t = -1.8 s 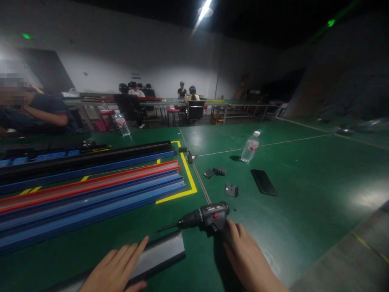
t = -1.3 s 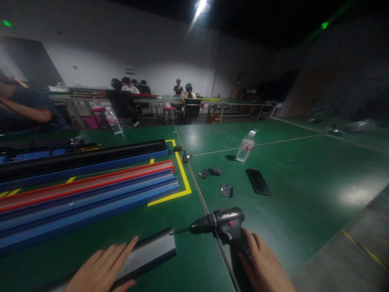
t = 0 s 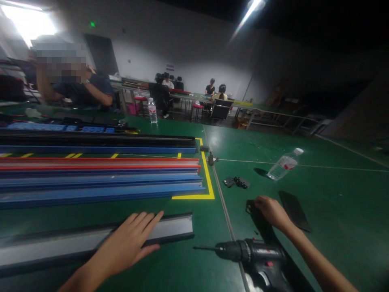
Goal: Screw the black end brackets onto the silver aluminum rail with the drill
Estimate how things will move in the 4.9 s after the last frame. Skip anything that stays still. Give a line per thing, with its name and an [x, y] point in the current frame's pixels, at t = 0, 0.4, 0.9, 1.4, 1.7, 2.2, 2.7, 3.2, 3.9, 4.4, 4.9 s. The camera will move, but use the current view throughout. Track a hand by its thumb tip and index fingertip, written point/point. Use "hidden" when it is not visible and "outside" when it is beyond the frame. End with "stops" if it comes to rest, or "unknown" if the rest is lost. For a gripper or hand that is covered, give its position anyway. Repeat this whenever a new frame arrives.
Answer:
silver aluminum rail: [94, 242] [95, 241] [78, 246] [74, 249] [79, 247] [96, 246] [95, 243] [68, 250] [92, 242] [95, 242] [103, 241]
flat black end plate: [251, 208] hidden hidden hidden hidden [247, 214] [250, 213] [195, 219] [195, 221] [201, 221] [249, 210]
right hand: [258, 203]/[254, 206] [250, 207]/[251, 205] [244, 205]/[245, 201] [243, 207]/[241, 200] [242, 205]/[241, 198] [252, 203]/[252, 197] [249, 203]/[250, 198] [198, 213]/[199, 208] [199, 219]/[202, 216] [209, 219]/[199, 217] [251, 213]/[255, 217]

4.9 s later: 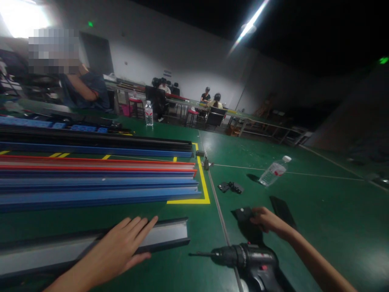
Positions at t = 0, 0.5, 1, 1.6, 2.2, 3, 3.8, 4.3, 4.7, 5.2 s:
silver aluminum rail: [90, 249] [78, 248] [63, 248] [58, 249] [34, 258] [46, 256] [51, 254] [58, 252] [60, 253] [72, 249]
black end bracket: [224, 187] [224, 187] [224, 187] [227, 188] [192, 220] [184, 227] [186, 222] [185, 224] [186, 224] [190, 230]
left hand: [148, 252]/[157, 220] [139, 249]/[149, 218] stops

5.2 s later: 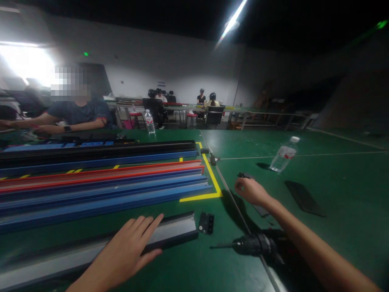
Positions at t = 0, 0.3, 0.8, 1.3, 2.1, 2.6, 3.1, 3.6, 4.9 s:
silver aluminum rail: [96, 252] [97, 252] [73, 259] [73, 260] [112, 249] [121, 246] [110, 250] [91, 255] [86, 254]
black end bracket: [207, 223] [207, 223] [201, 218] [185, 224] [192, 228] [191, 228] [191, 228] stops
left hand: [159, 248]/[163, 216] [159, 247]/[163, 216] [151, 248]/[154, 218] [146, 249]/[150, 218] [194, 239]/[193, 215] [189, 231]/[189, 211] [189, 231]/[189, 212] [191, 233]/[190, 213] [191, 234]/[189, 211]
right hand: [232, 190]/[234, 189] [233, 194]/[236, 190] [204, 221]/[206, 220] [190, 227]/[196, 224] [194, 232]/[196, 225] [239, 212]/[235, 210] [248, 194]/[246, 190] [220, 226]/[218, 225] [214, 250]/[216, 247]

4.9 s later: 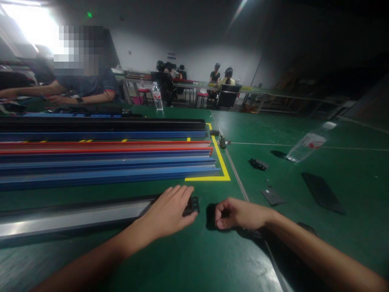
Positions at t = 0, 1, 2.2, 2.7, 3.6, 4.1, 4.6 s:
black cordless drill: [292, 239] [292, 239] hidden hidden [273, 198] [269, 212] [269, 213]
silver aluminum rail: [94, 217] [90, 220] [94, 216] [93, 215] [58, 225] [68, 225] [72, 224]
left hand: [195, 212]/[194, 190] [196, 219]/[197, 190] [190, 201]/[194, 206] stops
right hand: [217, 230]/[220, 228] [249, 215]/[245, 216] unknown

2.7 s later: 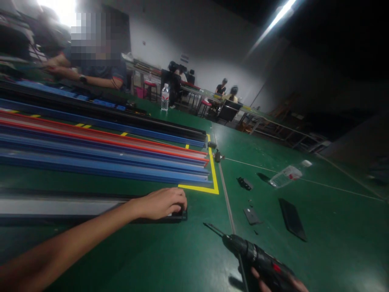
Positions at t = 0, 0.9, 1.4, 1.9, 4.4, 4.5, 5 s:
black cordless drill: hidden [255, 220] [250, 231] [249, 232] hidden hidden [246, 232]
silver aluminum rail: [88, 208] [56, 213] [70, 215] [73, 214] [61, 215] [65, 214] [78, 212]

